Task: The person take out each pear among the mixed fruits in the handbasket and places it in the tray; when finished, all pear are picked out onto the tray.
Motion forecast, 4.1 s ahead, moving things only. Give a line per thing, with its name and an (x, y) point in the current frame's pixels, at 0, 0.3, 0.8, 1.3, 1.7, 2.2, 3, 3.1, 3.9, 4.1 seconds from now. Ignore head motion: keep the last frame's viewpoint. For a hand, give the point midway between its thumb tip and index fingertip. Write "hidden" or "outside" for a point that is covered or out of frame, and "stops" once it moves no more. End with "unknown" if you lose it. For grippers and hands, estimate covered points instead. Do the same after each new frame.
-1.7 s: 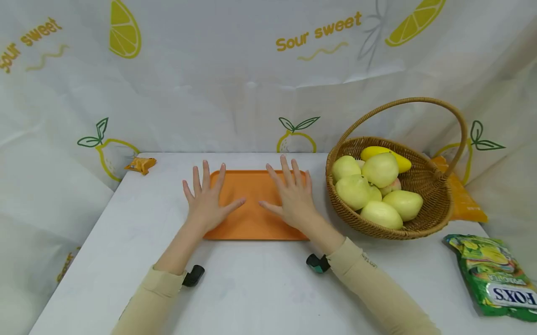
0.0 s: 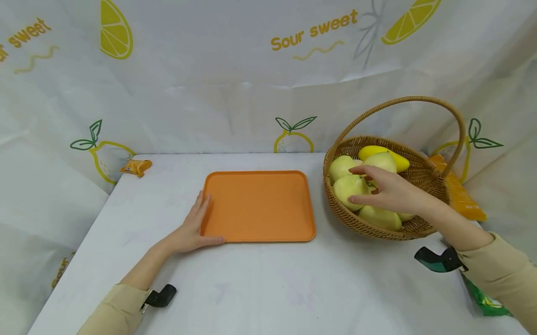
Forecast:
pale yellow-green pear: (350, 192) (350, 192) (350, 191) (352, 189) (354, 185) (353, 179) (314, 180) (308, 181) (273, 188) (268, 189)
right hand: (356, 186) (355, 190) (353, 191) (356, 189) (358, 181) (360, 174) (321, 173) (313, 175) (277, 185) (271, 186)

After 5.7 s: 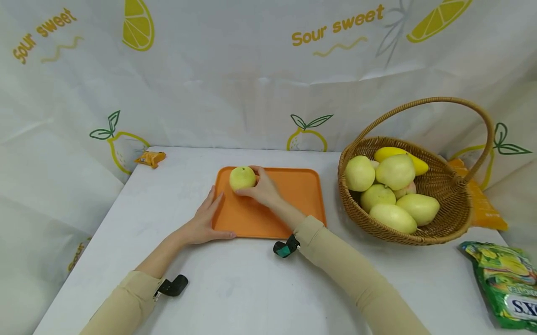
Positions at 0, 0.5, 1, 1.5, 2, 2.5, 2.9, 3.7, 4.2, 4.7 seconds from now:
right hand: (248, 178) (240, 174) (240, 174) (248, 178) (265, 187) (281, 199) (293, 209) (326, 209) (368, 178) (406, 151)

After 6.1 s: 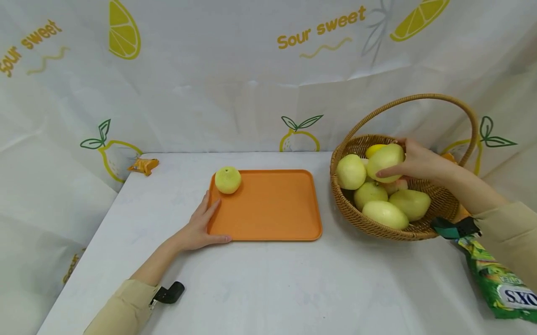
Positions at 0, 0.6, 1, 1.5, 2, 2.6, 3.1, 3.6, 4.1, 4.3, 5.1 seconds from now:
pale yellow-green pear: (386, 163) (379, 166) (371, 173) (356, 180) (329, 187) (302, 196) (289, 196) (280, 193) (272, 189) (269, 188) (263, 181)
right hand: (395, 155) (388, 158) (380, 167) (366, 175) (335, 183) (307, 192) (294, 194) (285, 192) (277, 189) (274, 187) (268, 180)

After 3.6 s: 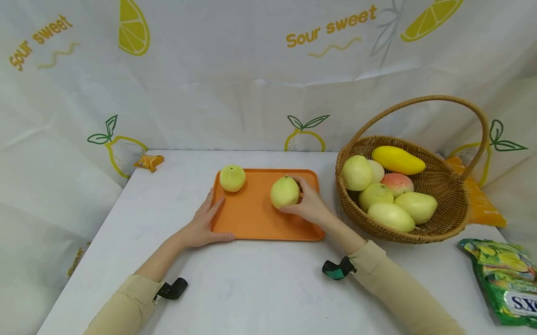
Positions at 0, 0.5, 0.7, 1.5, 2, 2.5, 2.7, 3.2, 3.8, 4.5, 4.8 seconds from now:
pale yellow-green pear: (285, 193) (277, 188) (274, 187) (268, 180) stops
right hand: (289, 192) (282, 189) (279, 186) (273, 179) (271, 177) (271, 178) (273, 179) (284, 185) (293, 197) (314, 206) (334, 197)

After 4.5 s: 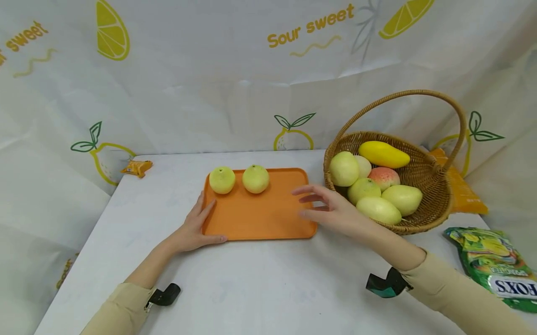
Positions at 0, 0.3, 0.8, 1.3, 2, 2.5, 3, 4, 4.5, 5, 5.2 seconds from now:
pale yellow-green pear with stem: (378, 211) (378, 211) (378, 211) (378, 211) (376, 210) (376, 205) (375, 198) (356, 183) (323, 187) (299, 197) (295, 198)
right hand: (302, 204) (322, 194) (358, 191) (379, 208) (381, 211) (379, 204) (382, 194) (368, 178) (330, 181) (305, 192) (300, 193)

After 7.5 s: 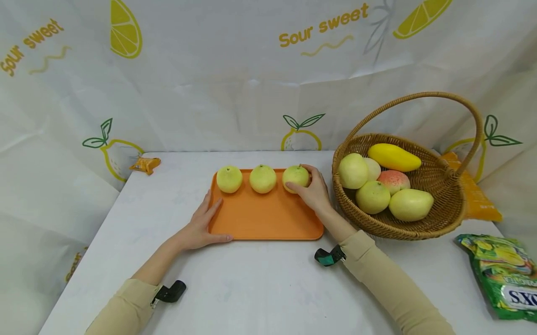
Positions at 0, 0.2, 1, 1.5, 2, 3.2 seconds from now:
right hand: (302, 173) (302, 173) (306, 175) (305, 183) (320, 183) (365, 164)

